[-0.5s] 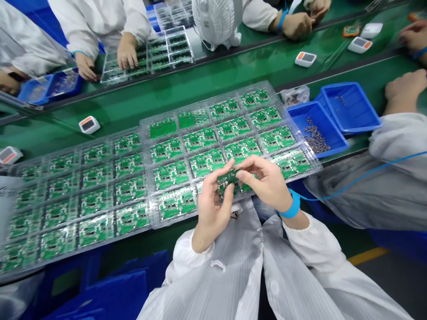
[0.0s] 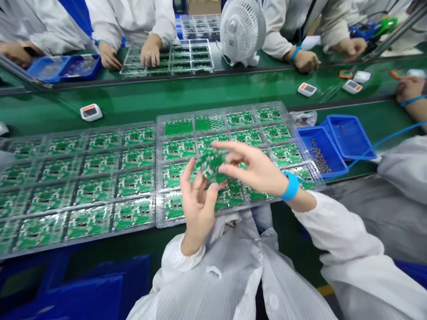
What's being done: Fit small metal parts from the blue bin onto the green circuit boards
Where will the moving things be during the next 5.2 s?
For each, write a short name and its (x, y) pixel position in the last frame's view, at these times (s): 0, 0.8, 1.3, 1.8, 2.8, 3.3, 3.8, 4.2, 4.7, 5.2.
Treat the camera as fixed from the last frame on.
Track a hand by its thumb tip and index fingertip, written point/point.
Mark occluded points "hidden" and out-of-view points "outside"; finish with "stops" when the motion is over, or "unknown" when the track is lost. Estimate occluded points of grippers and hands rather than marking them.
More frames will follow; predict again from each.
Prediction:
green circuit board: (212, 165) (214, 123) hidden hidden (217, 123) stops
green circuit board: (203, 124) (203, 124) (203, 122) (204, 120) (266, 183) (257, 181) stops
left hand: (215, 184)/(195, 160) (198, 196)/(183, 170) (200, 196)/(189, 173) (214, 196)/(208, 175) (271, 183)/(248, 175) (262, 183)/(241, 176) (260, 182)/(241, 177) stops
right hand: (220, 164)/(211, 142) (211, 126)/(214, 124) (203, 124)/(200, 119) (203, 120)/(199, 119) (328, 157)/(311, 155) (320, 150)/(314, 152) (315, 146)/(313, 147) (316, 145)/(313, 145) (309, 155)/(311, 141) (326, 139)/(320, 140)

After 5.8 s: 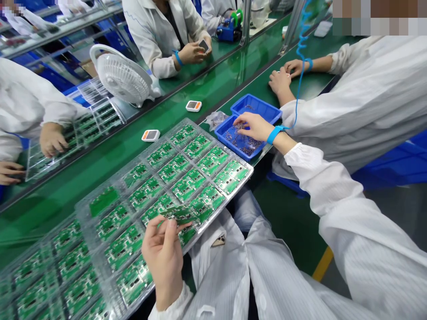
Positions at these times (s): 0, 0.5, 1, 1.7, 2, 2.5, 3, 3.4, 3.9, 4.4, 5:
small metal part: hidden hidden hidden hidden hidden hidden hidden hidden (235, 134) (188, 200) (180, 205)
left hand: (173, 218)/(165, 218) (173, 218)/(165, 219) (173, 219)/(166, 218) (168, 224)/(163, 222) (170, 223)/(165, 221) (169, 224)/(167, 221) (170, 224)/(167, 221) (172, 223)/(169, 220) (171, 223)/(170, 219) (174, 217)/(166, 204) (181, 226)/(168, 215)
right hand: (238, 132)/(232, 126) (240, 129)/(232, 125) (236, 131)/(234, 130) (233, 129)/(234, 129) (237, 130)/(237, 130) (236, 134)/(235, 134) (238, 136)/(238, 134) (238, 133)/(238, 132) (233, 136)/(235, 135) (181, 212)/(193, 201) (171, 211)/(188, 201)

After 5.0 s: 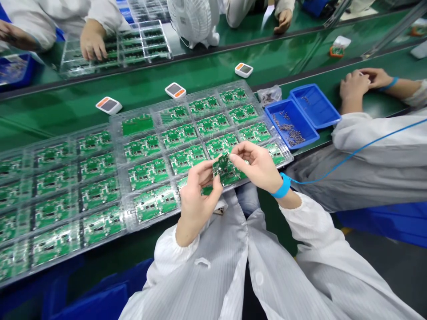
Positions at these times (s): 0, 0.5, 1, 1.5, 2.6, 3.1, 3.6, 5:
green circuit board: (223, 166) (222, 169) (218, 168) (221, 172) (200, 164) (199, 164) (199, 164) (220, 165)
left hand: (220, 177)/(214, 161) (219, 180)/(216, 163) (216, 180)/(213, 164) (217, 180)/(210, 168) (200, 172)/(182, 161) (203, 170)/(183, 161) (200, 172)/(186, 161) (225, 173)/(214, 160)
right hand: (225, 157)/(231, 158) (223, 156)/(229, 159) (218, 157)/(224, 159) (230, 165)/(227, 163) unknown

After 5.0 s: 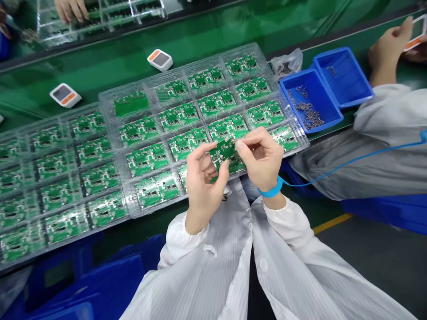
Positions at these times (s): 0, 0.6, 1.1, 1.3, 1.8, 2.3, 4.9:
green circuit board: (225, 152) (220, 158) (217, 157) (216, 158) (128, 107) (149, 88) (162, 92)
small metal part: (236, 142) (229, 146) (229, 148) (227, 148) hidden hidden hidden
left hand: (231, 161)/(218, 145) (227, 169)/(214, 151) (223, 167)/(213, 150) (222, 168)/(211, 151) (139, 117)/(117, 100) (158, 87)/(151, 81) unknown
right hand: (237, 141)/(240, 151) (228, 145)/(234, 154) (232, 147)/(233, 152) (229, 148)/(230, 154) (248, 163)/(246, 164) (284, 171)/(284, 172) (306, 96)/(298, 91)

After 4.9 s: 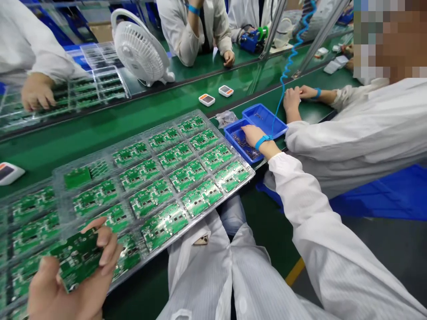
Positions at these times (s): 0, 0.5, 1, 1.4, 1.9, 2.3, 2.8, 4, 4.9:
green circuit board: hidden hidden hidden (104, 258) (109, 256) (111, 254) (114, 253) (117, 251) (120, 252)
right hand: (247, 135)/(241, 131) (249, 141)/(244, 141) (252, 135)/(252, 139) (250, 139)/(251, 137) (247, 135)/(248, 137) (247, 134)/(250, 140) (246, 139)/(244, 137) (251, 134)/(246, 133) (246, 137)/(245, 138)

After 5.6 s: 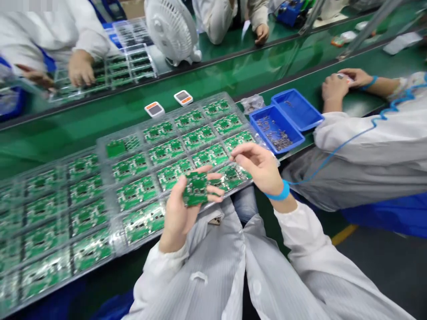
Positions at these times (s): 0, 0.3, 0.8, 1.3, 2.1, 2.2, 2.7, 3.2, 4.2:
green circuit board: (195, 188) (193, 185) (188, 191) (190, 189) (199, 200) (199, 199) (206, 192) stops
small metal part: (232, 157) (203, 174) (197, 183) (207, 177) (213, 185) (214, 186) (217, 191) (218, 180) hidden
left hand: (188, 172)/(207, 169) (206, 178)/(204, 166) (205, 187)/(201, 173) (198, 184)/(192, 169) (211, 189)/(212, 189) (211, 193)/(213, 193) (213, 196)/(218, 188) (213, 199)/(210, 176) (216, 199)/(213, 176)
right hand: (234, 155)/(231, 155) (208, 174)/(205, 174) (205, 186)/(200, 186) (215, 177)/(212, 176) (211, 192)/(205, 193) (213, 196)/(208, 193) (216, 193)/(218, 193) (216, 180)/(219, 181) (215, 185)/(212, 184)

